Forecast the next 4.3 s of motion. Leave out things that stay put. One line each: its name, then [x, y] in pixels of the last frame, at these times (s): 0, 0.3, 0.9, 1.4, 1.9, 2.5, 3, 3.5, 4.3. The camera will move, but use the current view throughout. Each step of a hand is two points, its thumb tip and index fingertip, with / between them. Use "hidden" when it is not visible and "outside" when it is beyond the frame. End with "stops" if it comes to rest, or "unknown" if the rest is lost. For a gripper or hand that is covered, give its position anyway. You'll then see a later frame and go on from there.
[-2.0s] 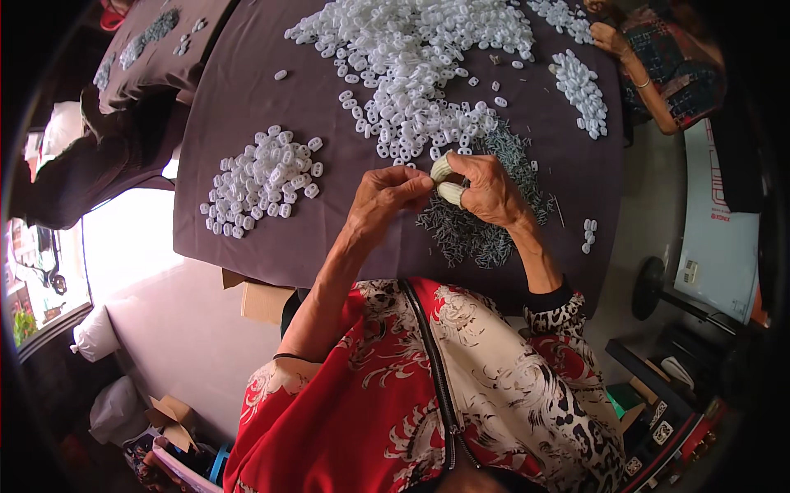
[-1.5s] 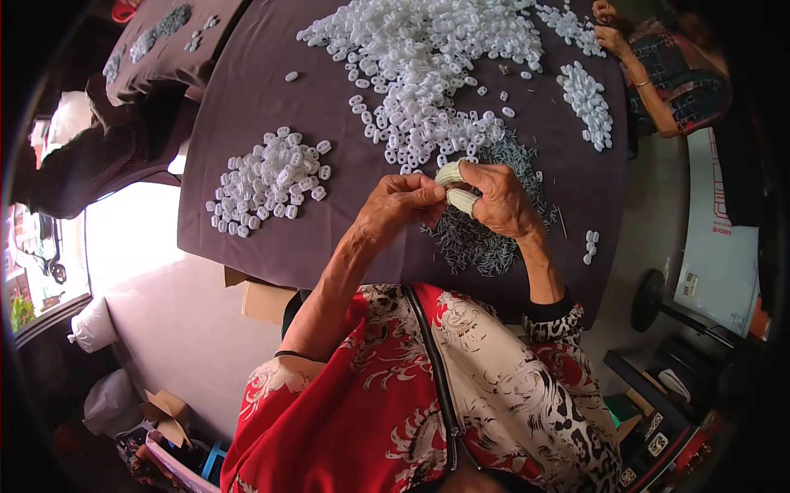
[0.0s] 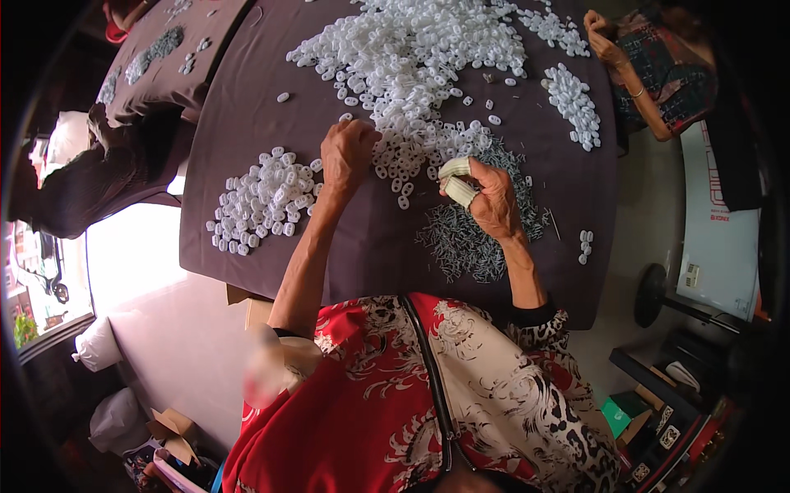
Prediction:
white oval plastic piece: hidden [440, 119] [462, 122] [484, 126] [491, 139] [490, 141] [492, 138] [474, 134] [410, 81]
left hand: [372, 132]/[366, 127] [431, 123]/[437, 114] [481, 120]/[488, 109] [483, 130]/[487, 121] [491, 147]/[493, 137] [489, 146]/[489, 140] [488, 143]/[489, 136] [474, 139]/[476, 134] [401, 86]/[411, 81]
right hand: [462, 183]/[446, 171] [488, 130]/[473, 115] [517, 120]/[507, 94] [520, 125]/[503, 107] [540, 138]/[507, 114] [541, 147]/[507, 89] [538, 146]/[508, 94] [518, 145]/[485, 98] [453, 169]/[453, 166]

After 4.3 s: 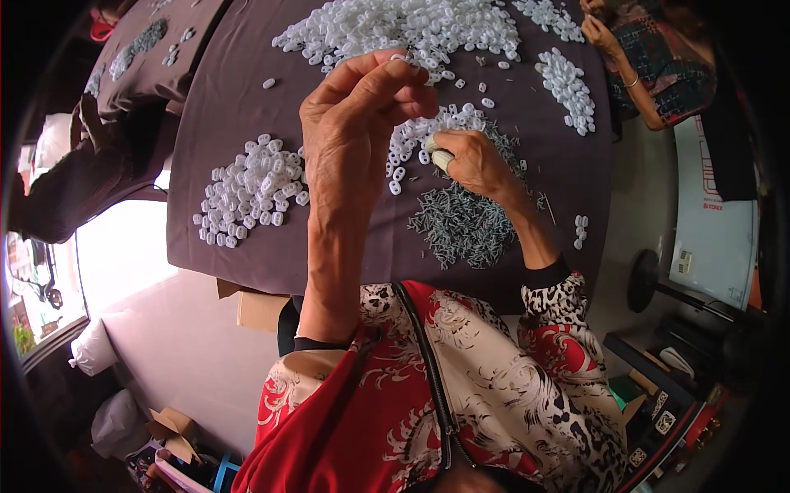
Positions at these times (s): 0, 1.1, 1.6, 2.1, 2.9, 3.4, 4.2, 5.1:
white oval plastic piece: [400, 58] [461, 99] [469, 104] [465, 98] [469, 101] [469, 97] [492, 95] [489, 95]
white oval plastic cap: hidden [479, 87] [484, 91] [486, 89] [484, 94] [483, 94] [504, 74] [496, 80]
left hand: [389, 63]/[401, 58] [459, 101]/[465, 102] [469, 104]/[472, 103] [458, 104]/[464, 94] [469, 102]/[475, 96] [466, 98]/[472, 92] [489, 101]/[494, 97] unknown
right hand: [444, 152]/[443, 149] [502, 90]/[483, 67] [503, 103]/[488, 67] [519, 116]/[499, 70] [514, 105]/[496, 77] [515, 111]/[499, 79] [530, 83]/[523, 56] [519, 88]/[512, 61]

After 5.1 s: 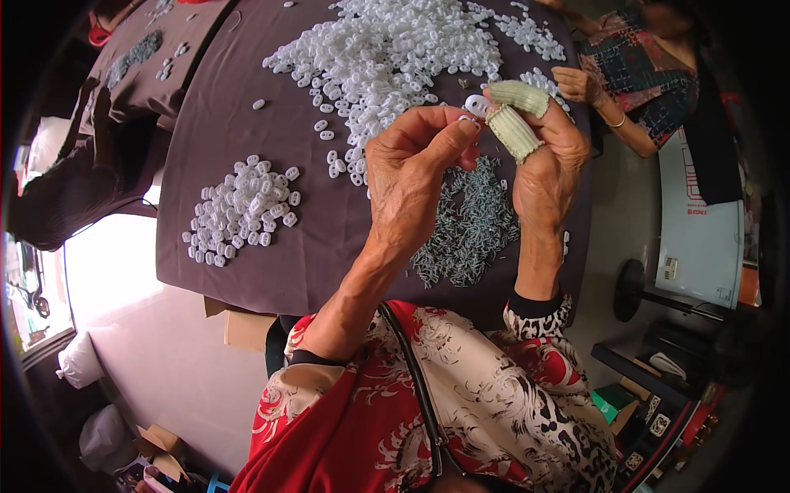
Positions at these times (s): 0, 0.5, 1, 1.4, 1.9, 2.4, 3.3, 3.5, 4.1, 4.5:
white oval plastic cap: [478, 106] [479, 107] [481, 107] [479, 107] [476, 107] [473, 107] [470, 107] [470, 108] [464, 113] [460, 112]
right hand: [500, 114]/[494, 88] [499, 116]/[494, 91] [499, 114]/[494, 91] [498, 115]/[492, 91] [494, 115]/[491, 91] [493, 113]/[487, 91] [487, 114]/[483, 91] [486, 115]/[482, 93] [484, 121]/[474, 101] [492, 127]/[473, 101]

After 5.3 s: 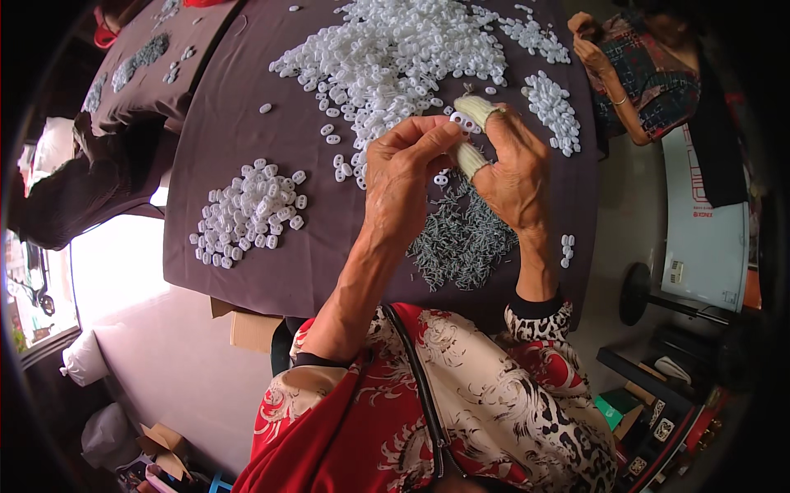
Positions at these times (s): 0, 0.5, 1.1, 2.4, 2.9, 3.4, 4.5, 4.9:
white oval plastic piece: [456, 122] [458, 123] hidden hidden hidden hidden hidden [451, 139]
white oval plastic cap: [459, 118] [462, 120] hidden hidden hidden hidden hidden [453, 134]
left hand: [447, 122]/[456, 126] [450, 120]/[457, 126] [454, 127]/[459, 132] [454, 135]/[462, 139] [455, 135]/[460, 139] [455, 140]/[460, 142] [454, 141]/[459, 144] [440, 129]/[448, 136]
right hand: [466, 140]/[470, 108] [469, 147]/[472, 113] [480, 145]/[475, 125] [474, 151]/[485, 138] [475, 150]/[483, 133] [478, 150]/[481, 139] [476, 152]/[479, 144] [470, 149]/[478, 127]

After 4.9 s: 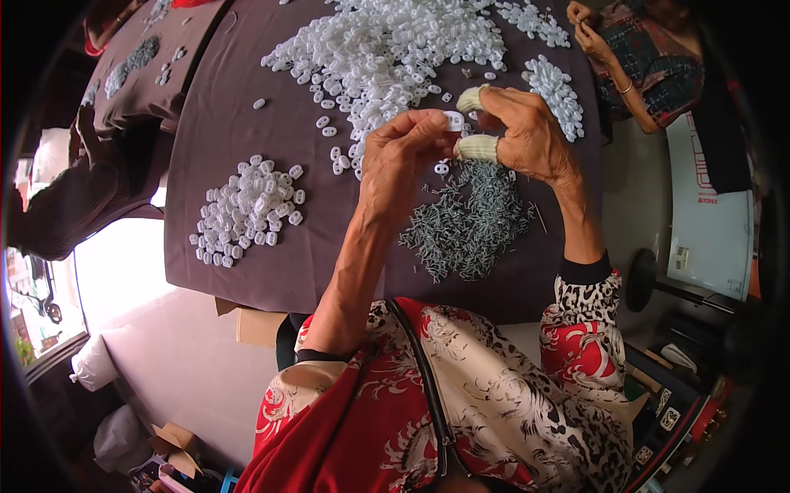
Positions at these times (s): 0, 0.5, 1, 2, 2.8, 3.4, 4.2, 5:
white oval plastic piece: hidden hidden hidden [393, 167] [371, 144] [389, 137] [412, 123] [477, 105]
left hand: [439, 115]/[448, 122] [429, 120]/[436, 118] [253, 176]/[249, 169] [387, 178]/[385, 163] [374, 148]/[375, 147] [387, 142]/[388, 141] [408, 125]/[411, 123] [477, 110]/[477, 99]
right hand: [471, 135]/[479, 112] [463, 129]/[449, 111] [456, 149]/[454, 139] [421, 158]/[416, 157] [420, 182]/[419, 178] [444, 177]/[444, 173] [446, 184]/[439, 175] [508, 111]/[490, 79]

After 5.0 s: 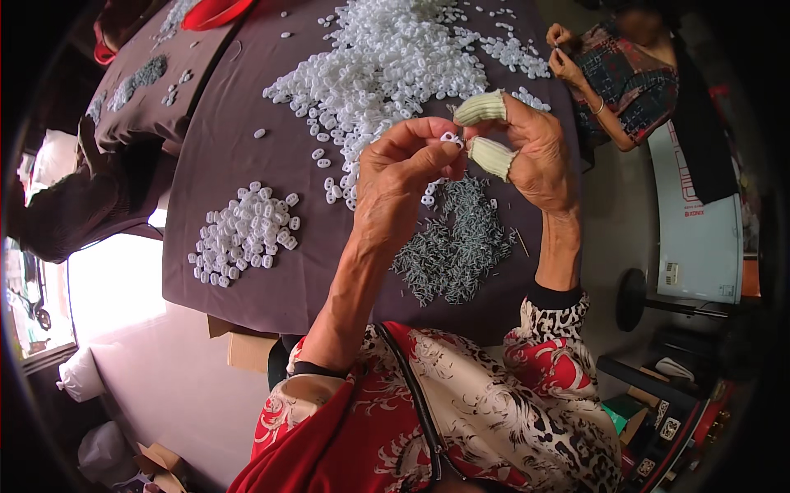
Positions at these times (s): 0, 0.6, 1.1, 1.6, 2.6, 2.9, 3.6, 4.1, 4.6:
white oval plastic piece: [452, 139] [458, 142] [460, 149] [458, 148] [448, 143] [435, 136] [371, 121] [364, 131] [410, 151]
white oval plastic cap: hidden hidden hidden hidden hidden hidden hidden [402, 174] [437, 148]
left hand: [452, 143]/[453, 133] [459, 151]/[461, 137] [463, 157]/[460, 139] [462, 156]/[458, 138] [452, 151]/[449, 137] [439, 143]/[432, 131] [371, 125]/[374, 117] [367, 133]/[368, 128] [407, 152]/[411, 149]
right hand: [480, 143]/[464, 115] [492, 138]/[476, 101] [488, 143]/[467, 97] [487, 140]/[465, 99] [474, 142]/[450, 102] [482, 132]/[465, 116] [414, 182]/[405, 174] [407, 184]/[404, 179] [456, 159]/[444, 136]

